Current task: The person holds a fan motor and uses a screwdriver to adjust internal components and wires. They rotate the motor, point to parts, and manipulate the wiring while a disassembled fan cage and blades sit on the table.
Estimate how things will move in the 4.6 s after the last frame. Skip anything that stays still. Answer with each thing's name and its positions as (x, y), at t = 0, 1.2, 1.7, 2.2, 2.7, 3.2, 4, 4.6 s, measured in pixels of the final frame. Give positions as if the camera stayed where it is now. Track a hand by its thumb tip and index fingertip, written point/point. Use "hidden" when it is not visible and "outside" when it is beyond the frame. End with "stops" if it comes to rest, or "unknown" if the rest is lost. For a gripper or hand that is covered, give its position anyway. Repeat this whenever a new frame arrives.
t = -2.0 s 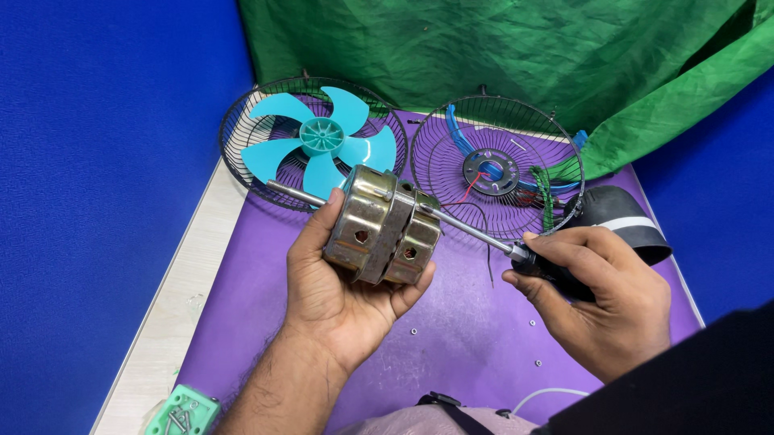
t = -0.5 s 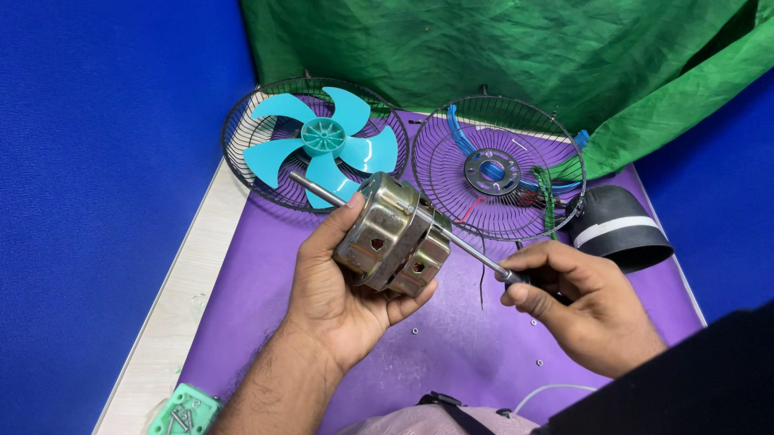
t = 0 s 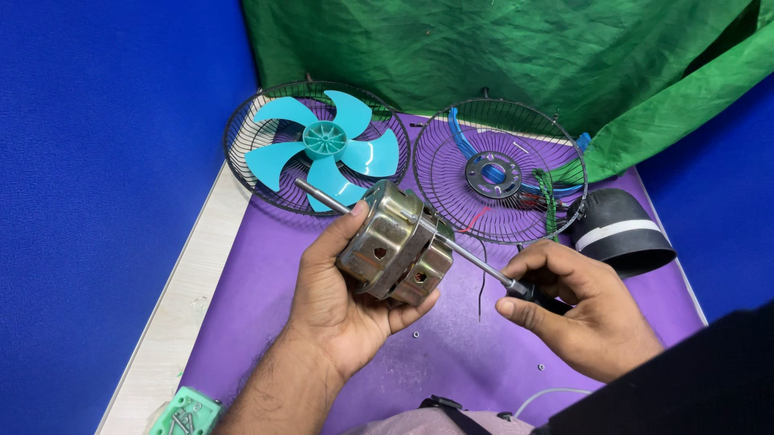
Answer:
metal fan motor: (397, 243) (398, 271) (403, 274) (414, 276) (424, 252) (412, 261) (430, 256) (426, 277)
black-handled screwdriver: (515, 288) (523, 288) (514, 325) (524, 295) (524, 316) (528, 285) (535, 283) (536, 318)
left hand: (353, 205)/(398, 223) (359, 228)/(401, 252) (366, 236)/(408, 255) (379, 237)/(420, 258) (392, 215)/(431, 235) (373, 224)/(413, 243) (394, 216)/(437, 241) (394, 238)/(432, 264)
right hand: (501, 311)/(504, 284) (506, 290)/(504, 288) (505, 303)/(493, 320) (492, 299)/(492, 288) (506, 289)/(489, 311) (495, 284)/(496, 277) (511, 275)/(510, 278) (506, 296)/(512, 307)

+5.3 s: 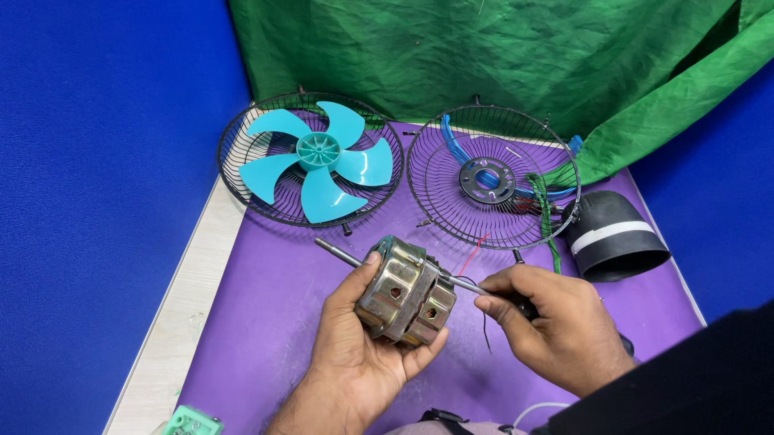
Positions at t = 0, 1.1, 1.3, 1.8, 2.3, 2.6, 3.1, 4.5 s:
metal fan motor: (405, 291) (425, 265) (429, 271) (439, 270) (438, 272) (422, 267) (398, 297) (398, 295)
black-handled screwdriver: (521, 307) (530, 298) (532, 302) (545, 312) (546, 316) (529, 323) (493, 308) (481, 307)
left hand: (370, 256)/(405, 275) (391, 225)/(430, 249) (393, 233)/(435, 255) (403, 230)/(445, 253) (402, 230)/(447, 255) (392, 227)/(421, 252) (362, 259)/(398, 281) (364, 259)/(399, 281)
right hand: (481, 305)/(487, 291) (502, 283)/(505, 294) (508, 287)/(512, 298) (521, 284)/(528, 300) (521, 285)/(537, 302) (499, 288)/(507, 305) (471, 305)/(476, 306) (449, 299)/(455, 293)

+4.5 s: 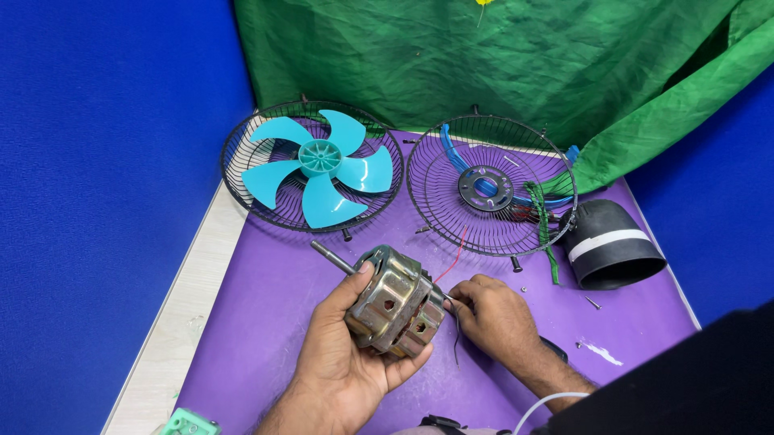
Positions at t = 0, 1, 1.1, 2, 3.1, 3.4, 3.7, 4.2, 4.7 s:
metal fan motor: (395, 302) (395, 303) (396, 303) (390, 282) (368, 246) stops
black-handled screwdriver: (479, 314) (479, 314) (479, 314) (482, 316) (487, 278) (490, 276) (495, 274) (489, 278) (496, 273)
left hand: (362, 265)/(397, 287) (362, 267)/(399, 288) (363, 267)/(398, 289) (358, 242)/(389, 262) (323, 212)/(366, 225) (325, 207)/(367, 228) (325, 209)/(365, 227) (321, 208)/(364, 225) (327, 212)/(369, 227)
right hand: (447, 306)/(454, 300) (448, 306)/(454, 300) (447, 307)/(454, 300) (445, 310)/(453, 298) (471, 308)/(478, 261) (472, 304)/(482, 257) (474, 297)/(496, 255) (473, 301)/(486, 261) (481, 300)/(491, 259)

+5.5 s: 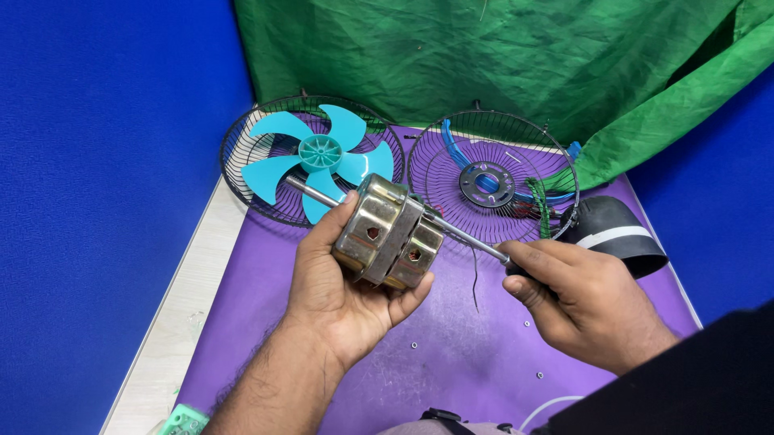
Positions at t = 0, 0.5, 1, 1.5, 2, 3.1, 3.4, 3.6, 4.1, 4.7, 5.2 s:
metal fan motor: (387, 233) (397, 232) (402, 232) (359, 265) (378, 276) (455, 256) (470, 259) (474, 270) (471, 300) (465, 305) (497, 270)
black-handled screwdriver: (514, 263) (520, 259) (524, 258) (486, 280) (479, 301) hidden hidden hidden (479, 279) stops
left hand: (347, 194)/(391, 216) (352, 192)/(401, 214) (358, 192)/(405, 210) (324, 230)/(359, 244) (345, 236)/(378, 258) (478, 259)/(431, 236) (490, 276)/(440, 214) (487, 279)/(445, 220) (439, 211)/(449, 242) (349, 117)/(370, 128) (361, 154)/(364, 164)
right hand: (507, 286)/(502, 251) (512, 282)/(511, 243) (522, 281)/(514, 250) (478, 298)/(477, 271) (465, 314)/(464, 293) (504, 223)/(437, 230) (536, 213)/(456, 226) (529, 252)/(473, 242) (502, 279)/(468, 273) (489, 278)/(456, 275) (511, 249)/(491, 235)

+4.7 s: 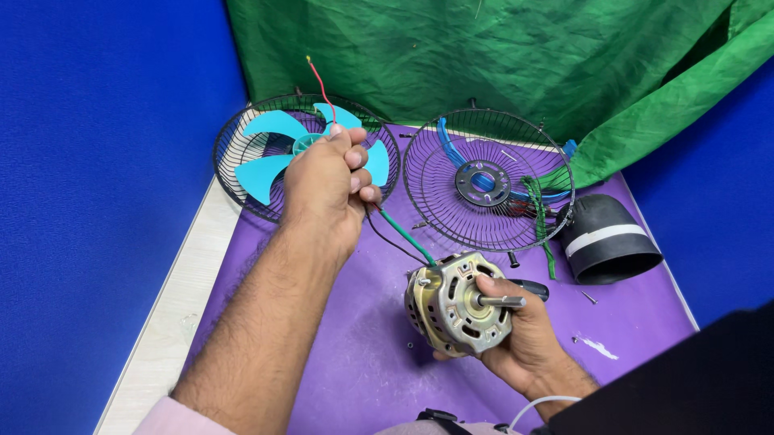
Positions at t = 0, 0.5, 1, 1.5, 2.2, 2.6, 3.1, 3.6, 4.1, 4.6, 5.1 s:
metal fan motor: (460, 304) (492, 269) (498, 258) (477, 274) (362, 268) (351, 250) (341, 249) (287, 236) (351, 219) (362, 226) (345, 236)
black wire fan grille with metal centre ring: (483, 182) (483, 182) (483, 182) (483, 182) (483, 182) (483, 182) (483, 182) (483, 182) (483, 182) (483, 182) (471, 171)
left hand: (341, 114)/(363, 125) (353, 152)/(357, 162) (360, 186)/(364, 199) (454, 245)/(453, 259) (349, 240)/(368, 248) (297, 224)/(373, 233) (271, 224)/(369, 219) (264, 234)/(354, 212) (300, 195)/(364, 202) (349, 198)/(368, 209) (306, 200)/(351, 219)
right hand: (484, 277)/(450, 274) (505, 248)/(485, 234) (510, 243)/(505, 219) (515, 247)/(477, 242) (490, 209)/(464, 233) (452, 241)/(447, 250) (477, 224)/(471, 232) (475, 224)/(472, 226) (534, 230)/(525, 246) (528, 226)/(528, 244) (514, 223)/(505, 226)

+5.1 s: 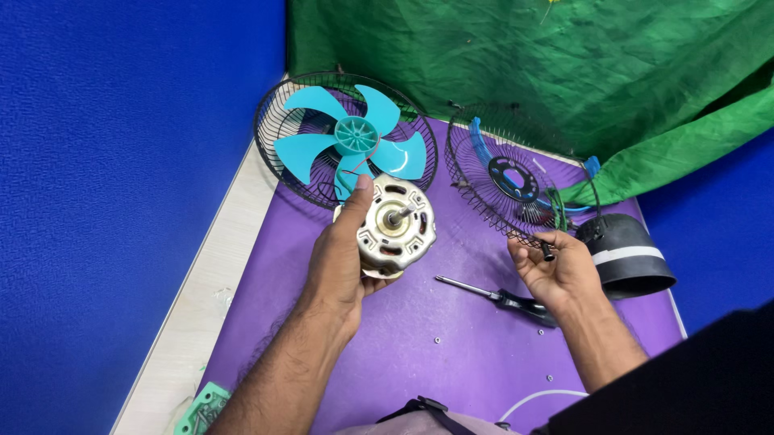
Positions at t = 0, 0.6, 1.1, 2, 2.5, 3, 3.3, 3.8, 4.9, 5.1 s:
metal fan motor: (388, 225) (401, 232) (410, 232) (425, 222) (411, 218) (365, 233) (357, 252) (331, 288) (339, 289) (339, 290)
black wire fan grille with metal centre ring: (513, 179) (511, 178) (513, 184) (448, 208) (483, 193) (527, 204) (483, 240) (478, 277) stops
left hand: (360, 184)/(392, 208) (382, 195)/(400, 211) (395, 197)/(408, 208) (407, 168)/(446, 174) (376, 185)/(409, 188) (318, 181)/(357, 188) (311, 199)/(352, 207) (295, 240)/(333, 249) (309, 243)/(350, 257) (310, 244)/(351, 260)
right hand: (538, 235)/(527, 236) (559, 276)/(540, 249) (563, 299)/(543, 264) (518, 312)/(500, 276) (543, 307)/(512, 267) (564, 292)/(542, 279) (532, 312)/(515, 302) (541, 321)/(565, 358) (499, 259)/(491, 252) (499, 261)/(495, 256)

